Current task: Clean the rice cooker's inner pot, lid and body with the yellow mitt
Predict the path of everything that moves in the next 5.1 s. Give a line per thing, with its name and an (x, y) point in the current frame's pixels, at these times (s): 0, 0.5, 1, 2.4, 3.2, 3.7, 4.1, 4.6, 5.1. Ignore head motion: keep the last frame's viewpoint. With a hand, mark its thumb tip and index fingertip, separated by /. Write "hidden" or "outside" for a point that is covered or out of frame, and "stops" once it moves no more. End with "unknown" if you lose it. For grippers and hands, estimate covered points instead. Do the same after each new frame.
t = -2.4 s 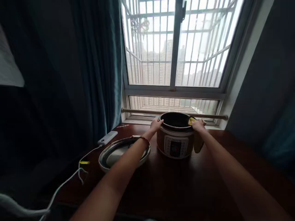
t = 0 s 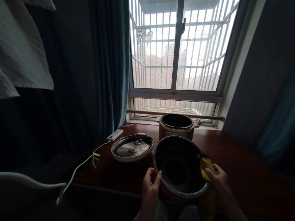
rice cooker inner pot: (181, 169) (178, 170) (177, 172) (178, 167) (175, 163) (175, 164) (175, 165) (177, 166) (177, 167)
yellow cleaning mitt: (208, 180) (206, 179) (203, 179) (211, 165) (195, 173) (195, 172) (196, 162) (191, 152) (181, 148)
left hand: (162, 170)/(159, 176) (158, 171)/(156, 177) (158, 170)/(157, 176) (165, 174)/(162, 164) (167, 178)/(172, 173) (169, 183)/(173, 176) (169, 183)/(172, 178) (169, 182)/(172, 182) (169, 182)/(172, 182)
right hand: (204, 168)/(206, 169) (201, 170)/(203, 171) (200, 169)/(202, 170) (213, 157)/(210, 157) (174, 175)/(177, 189) (177, 180)/(185, 192) (188, 178)/(199, 185) (190, 160)/(191, 160) (178, 151)/(179, 153)

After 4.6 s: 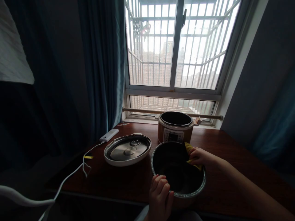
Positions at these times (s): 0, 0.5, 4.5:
yellow cleaning mitt: (192, 155) (181, 150) hidden
right hand: (191, 164)/(192, 163) (178, 153)/(178, 155) (202, 171)/(200, 162)

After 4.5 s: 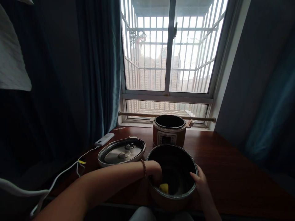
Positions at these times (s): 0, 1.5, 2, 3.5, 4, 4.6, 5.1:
yellow cleaning mitt: hidden hidden (166, 192) (151, 158) (167, 194) (174, 191) (187, 182)
right hand: (191, 171)/(190, 162) (191, 170)/(191, 164) (191, 172)/(191, 164) (192, 173)/(191, 164) (191, 173)/(191, 165) (164, 196)/(162, 180) (189, 188)/(187, 193)

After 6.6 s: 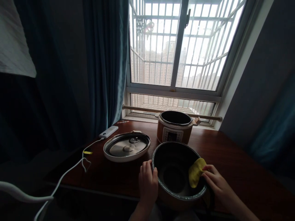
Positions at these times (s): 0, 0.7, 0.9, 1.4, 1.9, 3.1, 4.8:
rice cooker inner pot: (178, 174) (179, 175) (183, 173) (185, 173) (186, 172) hidden hidden
yellow cleaning mitt: (197, 172) (201, 170) (207, 168) (204, 174) (192, 173) (166, 173) (183, 155)
left hand: (153, 167)/(154, 161) (153, 172)/(154, 166) (155, 173)/(155, 167) (160, 174)/(162, 169) (161, 174)/(163, 166) unknown
right hand: (203, 173)/(201, 182) (203, 169)/(205, 169) (209, 169)/(211, 168) (206, 180)/(209, 177) (191, 178)/(194, 175) (168, 181)/(170, 167) (192, 165)/(193, 152)

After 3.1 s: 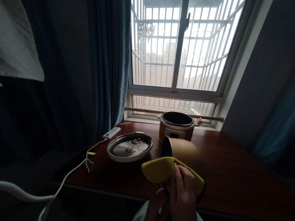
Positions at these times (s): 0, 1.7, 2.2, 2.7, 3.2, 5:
yellow cleaning mitt: (170, 171) (186, 154) (190, 154) (184, 153) (194, 152) (197, 159)
right hand: (171, 179)/(174, 165) (195, 164)/(196, 151) (187, 153)/(188, 145) (178, 159)/(178, 147) (199, 154)/(197, 146) (186, 160)/(185, 149)

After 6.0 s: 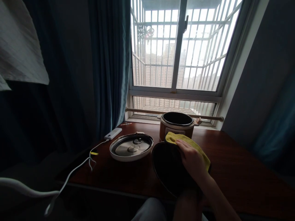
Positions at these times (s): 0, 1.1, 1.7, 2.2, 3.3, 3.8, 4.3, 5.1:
rice cooker inner pot: (179, 170) (188, 169) (187, 164) (185, 161) (181, 162) (181, 163) (182, 165) (183, 162)
yellow cleaning mitt: (189, 147) (186, 147) (187, 161) (167, 164) (163, 167) (165, 167) (162, 176) hidden
left hand: (199, 197)/(200, 186) (195, 152)/(190, 140) (198, 193)/(201, 178) (173, 177)/(164, 163) (164, 172)/(160, 162) (170, 178)/(161, 165) (173, 181)/(172, 169) unknown
right hand: (182, 150)/(174, 142) (197, 141)/(192, 144) (196, 140)/(193, 145) (195, 139)/(193, 145) (192, 143)/(188, 145) (196, 176)/(191, 176) (196, 165)/(190, 166) (197, 162)/(190, 162)

